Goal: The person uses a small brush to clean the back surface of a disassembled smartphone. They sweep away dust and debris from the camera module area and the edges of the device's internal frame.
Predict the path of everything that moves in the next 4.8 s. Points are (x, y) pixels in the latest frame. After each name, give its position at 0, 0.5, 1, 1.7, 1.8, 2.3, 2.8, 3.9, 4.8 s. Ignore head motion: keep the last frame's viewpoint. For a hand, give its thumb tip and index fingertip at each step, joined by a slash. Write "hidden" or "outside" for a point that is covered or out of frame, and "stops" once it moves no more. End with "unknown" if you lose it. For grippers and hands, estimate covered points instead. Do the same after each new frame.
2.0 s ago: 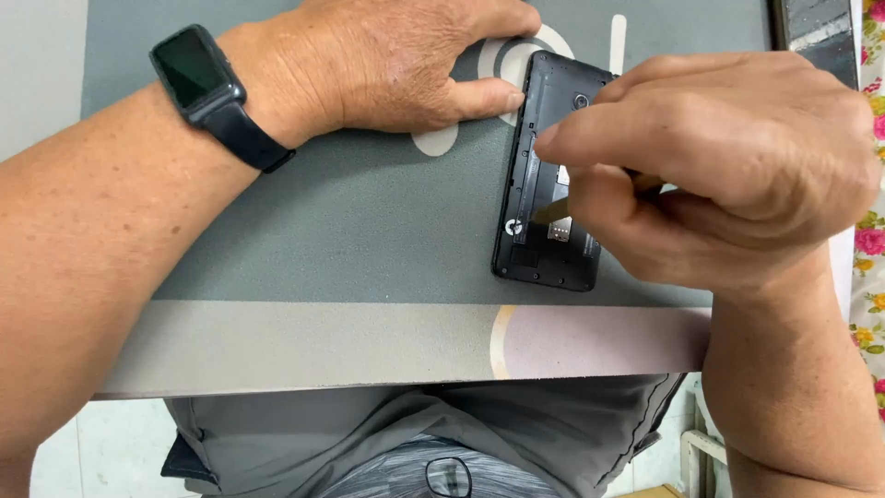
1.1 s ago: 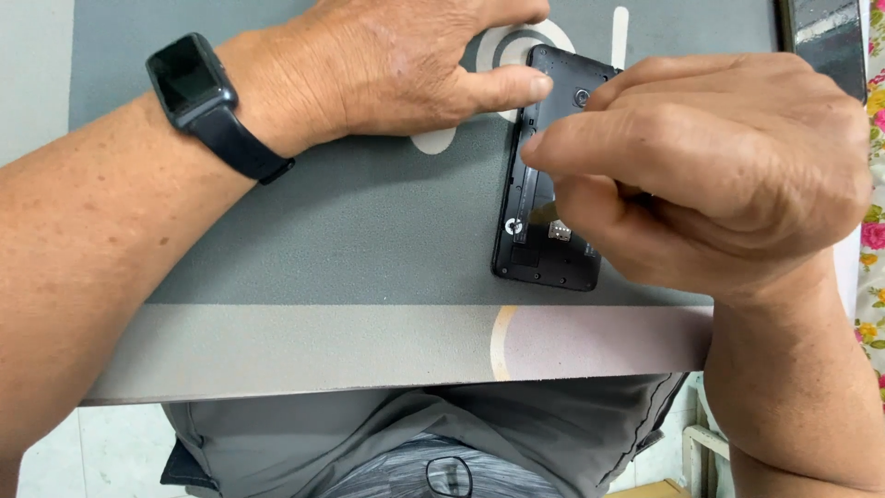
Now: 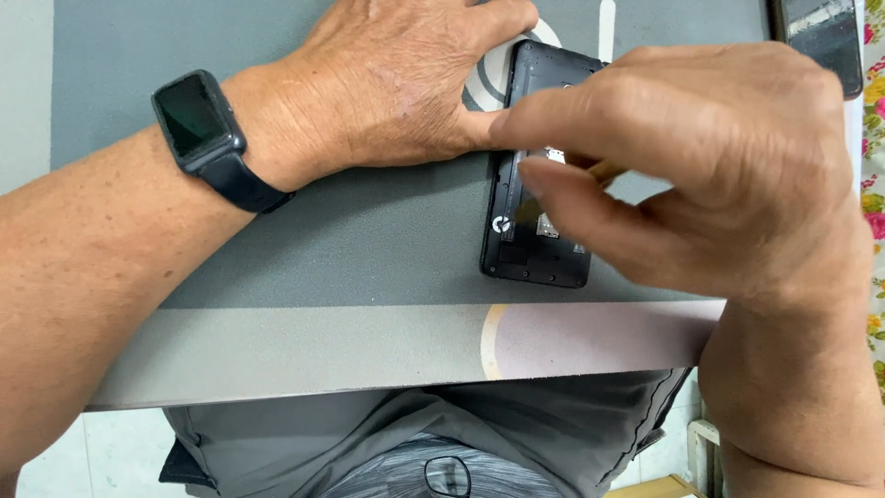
brass-coloured precision screwdriver: (597, 176) (544, 204) (533, 212) (578, 185) (585, 181) (589, 188) (558, 220) (605, 198) (615, 185)
black smartphone without back cover: (543, 163) (546, 164) (546, 165) (551, 161) (552, 163) (560, 165) stops
left hand: (546, 120)/(491, 56) (547, 120)/(501, 47) (536, 126)/(514, 34) (534, 126)/(493, 54) (546, 128)/(493, 53) (544, 120)/(516, 45) (535, 126)/(513, 45) (534, 130)/(519, 54) (545, 128)/(527, 44)
right hand: (535, 129)/(503, 139) (539, 108)/(503, 134) (539, 110)/(516, 149) (558, 163)/(490, 178) (532, 161)/(507, 135) (568, 172)/(494, 147) (590, 171)/(514, 168) (559, 184)/(524, 164) (563, 138)/(535, 131)

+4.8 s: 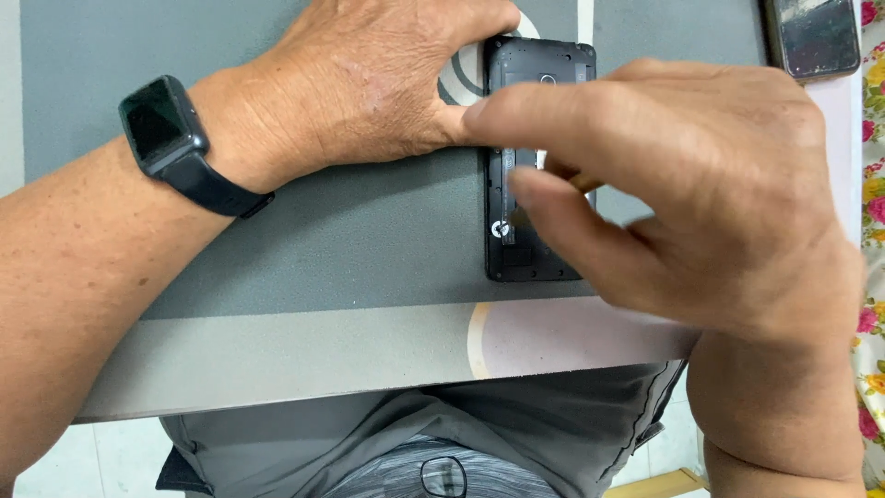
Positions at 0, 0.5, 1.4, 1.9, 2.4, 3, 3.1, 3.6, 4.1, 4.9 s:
brass-coloured precision screwdriver: (581, 183) (591, 181) (588, 187) hidden hidden (502, 215) (503, 213) hidden hidden hidden
right hand: (528, 136)/(496, 130) (507, 142)/(499, 128) (547, 178)/(478, 150) (525, 181)/(491, 151) (518, 194)/(486, 193) (493, 204)/(493, 190) (493, 189)/(498, 174) (494, 174)/(479, 171) (507, 181)/(496, 181) (503, 232)/(468, 212)

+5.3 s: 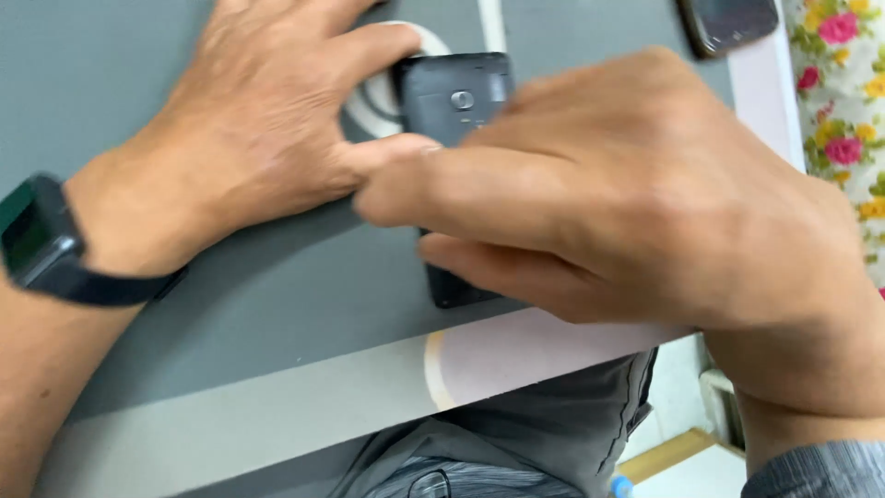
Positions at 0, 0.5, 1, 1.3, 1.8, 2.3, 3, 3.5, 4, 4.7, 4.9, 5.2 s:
brass-coloured precision screwdriver: hidden hidden hidden hidden hidden hidden hidden (422, 255) (472, 227) hidden hidden hidden
black smartphone without back cover: (470, 169) (461, 168) (464, 169) (451, 118) (453, 132) (459, 142) (471, 171) (474, 168) (478, 168) (472, 169) (472, 170) (464, 166)
left hand: (436, 146)/(405, 54) (423, 140)/(407, 46) (416, 130)/(408, 44) (387, 123)/(405, 46) (424, 143)/(410, 46) (417, 147)/(409, 40) (431, 139)/(402, 46) (433, 144)/(401, 60) (430, 144)/(400, 64) (433, 137)/(406, 49) (430, 137)/(410, 45) (431, 140)/(406, 35)
right hand: (447, 202)/(395, 190) (451, 201)/(380, 194) (459, 257)/(372, 272) (421, 190)/(403, 185) (418, 222)/(411, 195) (423, 190)/(389, 231) (454, 202)/(396, 234) (406, 230)/(395, 230) (394, 224)/(386, 207) (415, 220)/(391, 220) (429, 218)/(406, 207) (460, 200)/(357, 208)

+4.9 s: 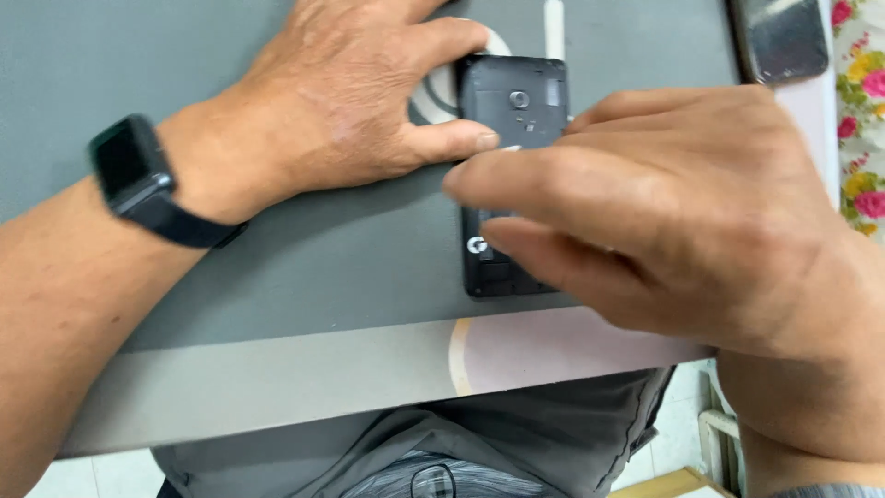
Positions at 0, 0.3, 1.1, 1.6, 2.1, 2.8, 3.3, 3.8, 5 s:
brass-coloured precision screwdriver: hidden hidden (563, 260) (688, 242) (675, 242) (688, 244) (698, 244) (688, 240) (676, 249)
black smartphone without back cover: (514, 174) (508, 169) (498, 148) (501, 149) (504, 157) (541, 179) stops
left hand: (484, 136)/(478, 47) (487, 138)/(476, 38) (481, 115)/(471, 38) (482, 121)/(478, 44) (483, 128)/(481, 45) unknown
right hand: (498, 202)/(475, 190) (523, 191)/(435, 184) (571, 190)/(555, 157) (742, 205)/(758, 174) (731, 210)/(745, 181) (751, 210)/(757, 192) (766, 211)/(774, 191) (743, 209)/(757, 184) (732, 229)/(720, 215)

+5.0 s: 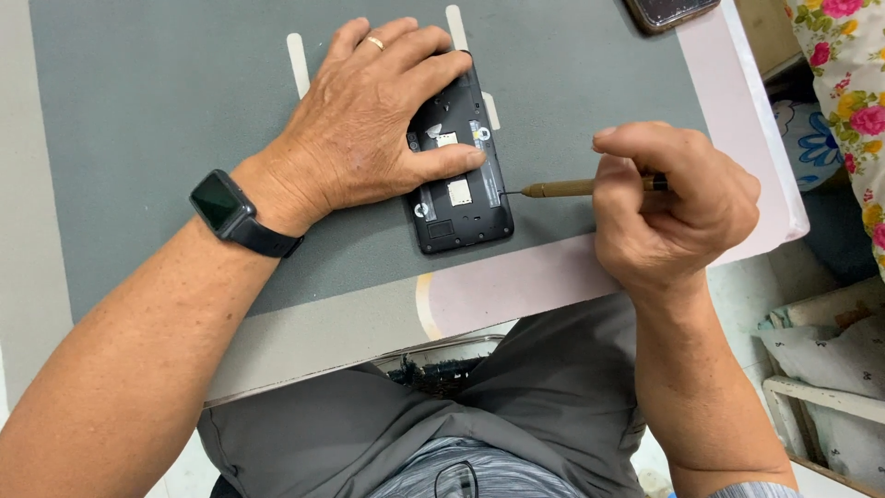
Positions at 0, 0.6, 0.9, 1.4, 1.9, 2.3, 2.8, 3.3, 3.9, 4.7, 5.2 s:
brass-coloured precision screwdriver: (584, 187) (531, 165) (506, 172) (491, 185) (506, 181) (518, 166) (529, 162) (523, 167) (521, 156) (539, 155) (535, 164)
left hand: (478, 159)/(464, 65) (474, 164)/(463, 66) (475, 164)/(460, 71) (475, 165)/(460, 70) (471, 156)/(458, 81) stops
right hand: (626, 159)/(606, 148) (552, 114)/(517, 93) (528, 117)/(463, 86) (499, 122)/(444, 106) (538, 184)/(444, 147) (555, 153)/(476, 88) (552, 160)/(474, 127) (512, 138)/(479, 113) (492, 149)/(468, 93) (500, 128)/(495, 84) (540, 154)/(483, 102)

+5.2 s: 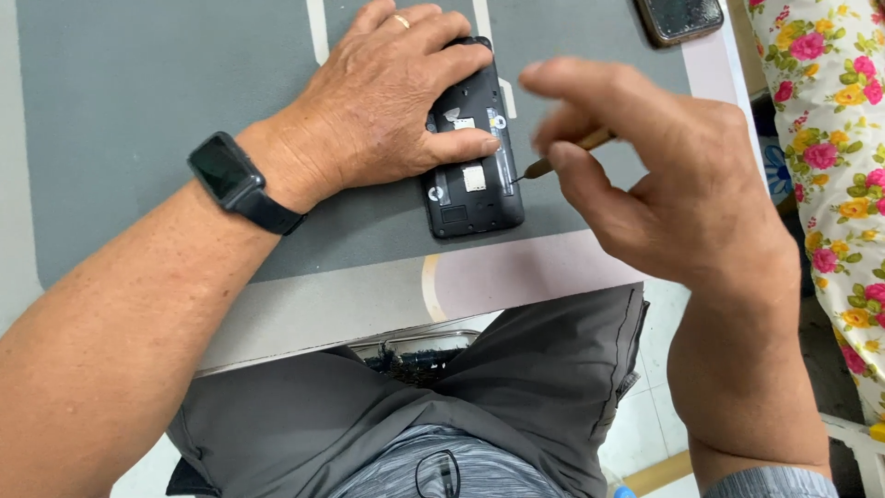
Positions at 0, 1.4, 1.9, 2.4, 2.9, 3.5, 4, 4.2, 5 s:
brass-coloured precision screwdriver: (575, 149) (565, 147) (561, 153) (564, 146) (575, 143) (567, 159) (565, 152) (548, 153) (566, 112)
left hand: (492, 147)/(484, 64) (493, 145)/(485, 61) (491, 145)/(483, 61) (449, 79)/(418, 40) (450, 88)/(427, 46) (442, 88)/(421, 48) (432, 93)/(424, 34) stops
right hand: (577, 140)/(536, 81) (551, 123)/(533, 69) (572, 138)/(535, 77) (546, 119)/(535, 73) (550, 111)/(548, 62) (576, 155)/(532, 123) (545, 133)/(536, 95) (528, 152)/(499, 118) (540, 118)/(518, 96)

